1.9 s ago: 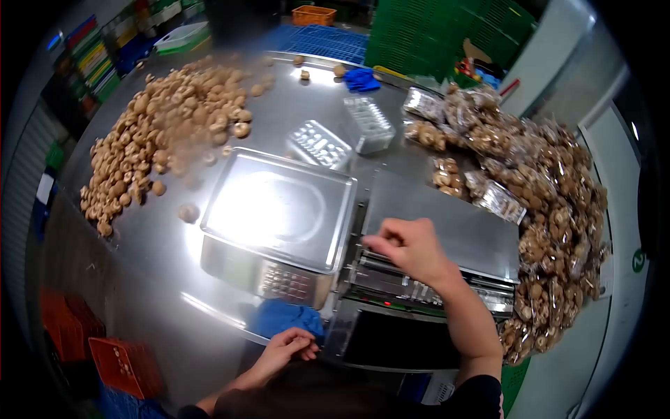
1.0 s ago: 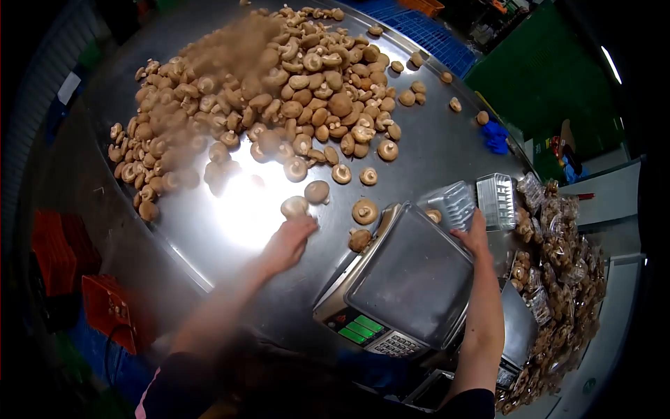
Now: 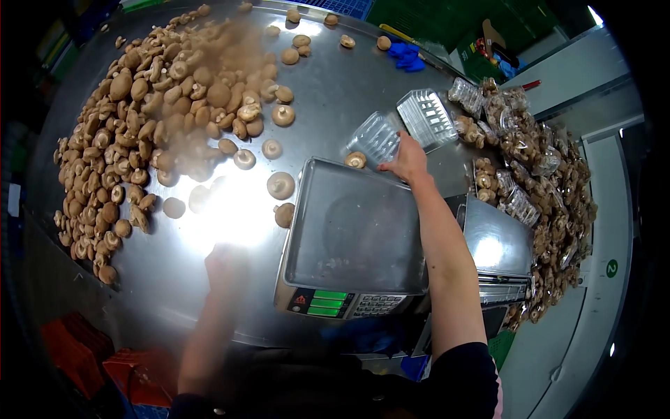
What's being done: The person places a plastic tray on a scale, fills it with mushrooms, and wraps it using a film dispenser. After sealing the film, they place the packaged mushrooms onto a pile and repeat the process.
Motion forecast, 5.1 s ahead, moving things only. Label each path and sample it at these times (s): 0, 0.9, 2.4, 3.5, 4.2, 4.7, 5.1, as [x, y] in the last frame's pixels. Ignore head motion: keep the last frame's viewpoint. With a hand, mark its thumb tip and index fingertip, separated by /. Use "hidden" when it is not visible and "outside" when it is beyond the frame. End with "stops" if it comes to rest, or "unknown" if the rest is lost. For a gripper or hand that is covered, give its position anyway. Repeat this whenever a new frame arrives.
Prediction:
clear plastic mushroom tray: [375, 139] [206, 252] [251, 210] [382, 284] [383, 269] [377, 271] [372, 268]
left hand: [236, 247]/[238, 238] [171, 265]/[175, 260] [209, 230]/[213, 219] [340, 281]/[356, 270] [373, 280]/[369, 247] [332, 273]/[313, 244] [318, 271]/[310, 247]
right hand: [383, 169]/[400, 137] [228, 233]/[227, 212] [297, 210]/[290, 194] [354, 334]/[374, 289] [396, 270]/[401, 241] [447, 248]/[444, 227] [395, 259]/[408, 238]

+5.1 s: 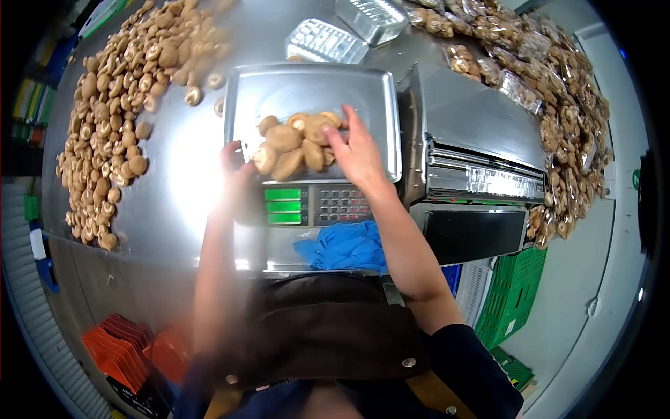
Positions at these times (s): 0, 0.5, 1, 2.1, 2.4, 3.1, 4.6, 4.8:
clear plastic mushroom tray: [299, 145] [482, 141] [528, 141] [542, 142] [506, 132] [489, 232] [428, 343] [428, 325]
sheet of cling film: hidden hidden [504, 186] [558, 179] [505, 132] [504, 223] [438, 346] [436, 328]
left hand: [251, 164]/[241, 143] [422, 139]/[417, 112] [494, 139]/[489, 121] [517, 142]/[514, 153] [490, 110]/[487, 86] [480, 207]/[472, 211] [431, 327]/[434, 304] [428, 301]/[426, 291]
right hand: [326, 131]/[347, 111] [501, 138]/[504, 125] [541, 146]/[536, 138] [583, 193]/[581, 190] [537, 115]/[536, 105] [520, 216]/[519, 220] [425, 288]/[410, 282] [453, 288]/[427, 287]

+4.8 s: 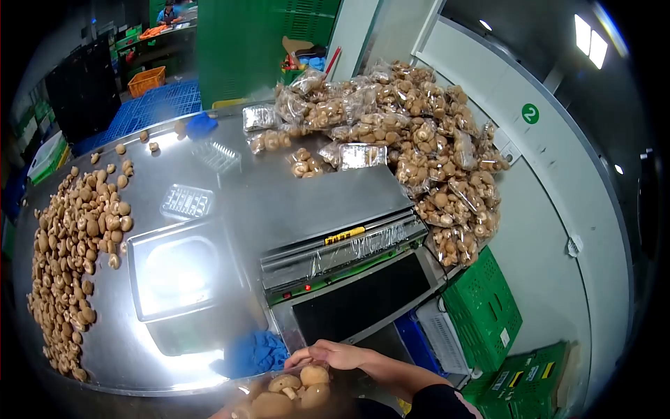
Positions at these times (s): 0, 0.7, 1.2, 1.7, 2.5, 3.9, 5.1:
clear plastic mushroom tray: [288, 393] [331, 92] [299, 99] hidden hidden hidden hidden
clear plastic mushroom tray: [188, 201] [188, 201] [188, 201] [188, 201] [174, 209] [157, 200] [186, 196]
sheet of cling film: [288, 393] [330, 92] [299, 99] hidden hidden hidden hidden
left hand: [286, 374]/[295, 368] [256, 346]/[263, 347] [251, 353]/[258, 351] [197, 349]/[204, 349] [114, 334]/[118, 333] [106, 342]/[109, 341] [111, 343]/[114, 341]
right hand: [303, 358]/[283, 364] [359, 100]/[344, 104] [291, 179]/[283, 186] [205, 206]/[213, 213] [186, 221]/[182, 192] [148, 190]/[146, 178] [171, 190]/[186, 175]

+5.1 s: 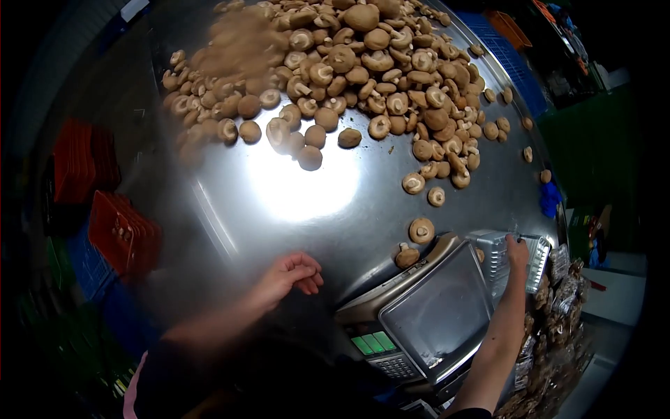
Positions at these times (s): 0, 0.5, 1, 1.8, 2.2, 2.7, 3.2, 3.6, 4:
clear plastic mushroom tray: [502, 251] [534, 240] [312, 261] [307, 115] [317, 123] [367, 210] [443, 335] [448, 352] [452, 353]
left hand: [312, 268]/[318, 270] [316, 269]/[322, 270] [281, 235]/[283, 233] [276, 107]/[283, 106] [281, 118]/[284, 102] [320, 212]/[325, 188] [419, 327]/[429, 309] [439, 323]/[448, 302] [465, 344]/[469, 329]
right hand: [508, 235]/[520, 241] [531, 249]/[534, 250] [348, 241]/[345, 220] [345, 124]/[345, 121] [354, 131]/[355, 122] [411, 228]/[414, 213] [457, 355]/[459, 349] [467, 376]/[472, 367] [465, 364]/[473, 351]

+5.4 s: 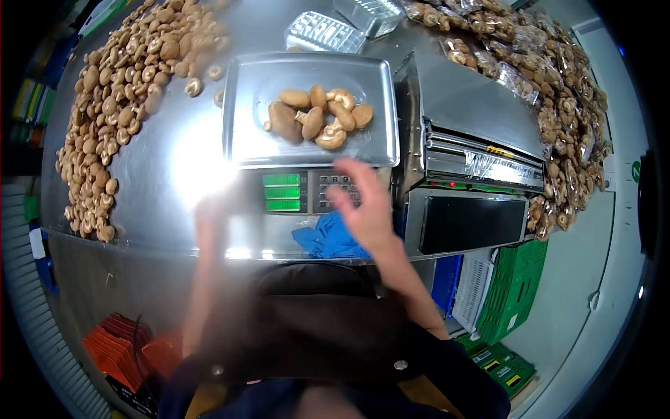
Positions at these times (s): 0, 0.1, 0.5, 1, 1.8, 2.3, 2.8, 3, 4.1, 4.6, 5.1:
clear plastic mushroom tray: [317, 117] [317, 117] [318, 116] [340, 111] [513, 122] [515, 123] [515, 123] [515, 123] [500, 214] [448, 252] [416, 300]
sheet of cling film: hidden hidden hidden hidden [465, 174] [465, 174] [468, 174] [472, 173] [462, 211] [403, 255] [370, 308]
brown mushroom: hidden [170, 195] [188, 206] stops
left hand: [225, 193]/[226, 180] [177, 190]/[172, 180] [228, 150]/[219, 127] [279, 133]/[280, 106] [492, 126]/[485, 110] [478, 148]/[501, 143] [476, 162]/[490, 160] [465, 154]/[471, 155] [485, 195]/[478, 201] [396, 201]/[388, 224] [403, 255]/[390, 267]
right hand: [330, 192]/[341, 165] [363, 162]/[374, 141] [370, 136]/[377, 111] [399, 136]/[404, 108] [529, 141]/[532, 128] [541, 179]/[543, 163] [536, 175]/[535, 168] [550, 182]/[547, 177] [522, 202]/[520, 206] [497, 237]/[492, 256] [432, 277]/[423, 280]

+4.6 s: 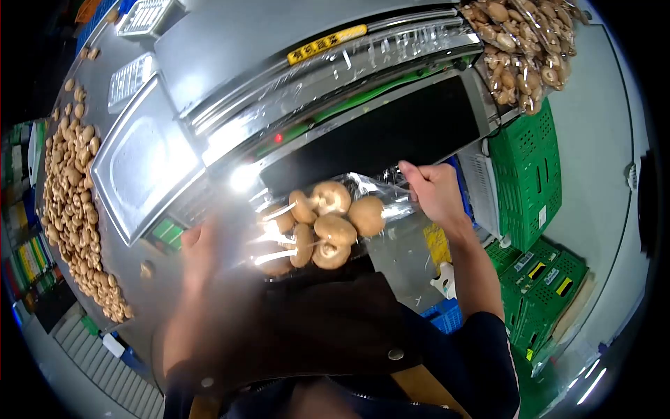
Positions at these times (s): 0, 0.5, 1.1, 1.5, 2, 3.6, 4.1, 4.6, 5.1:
clear plastic mushroom tray: [317, 226] [285, 303] [223, 374] [274, 307] [238, 134] hidden hidden hidden hidden
sheet of cling film: [317, 222] [297, 296] [273, 335] [296, 279] [280, 125] hidden hidden hidden hidden
left hand: [209, 212]/[221, 234] [247, 261]/[248, 273] [226, 344]/[249, 309] [242, 238]/[282, 232] [205, 240]/[223, 235] unknown
right hand: [404, 164]/[413, 195] [259, 290]/[254, 294] [212, 393]/[163, 388] [250, 255]/[222, 234] [280, 58]/[276, 79] unknown

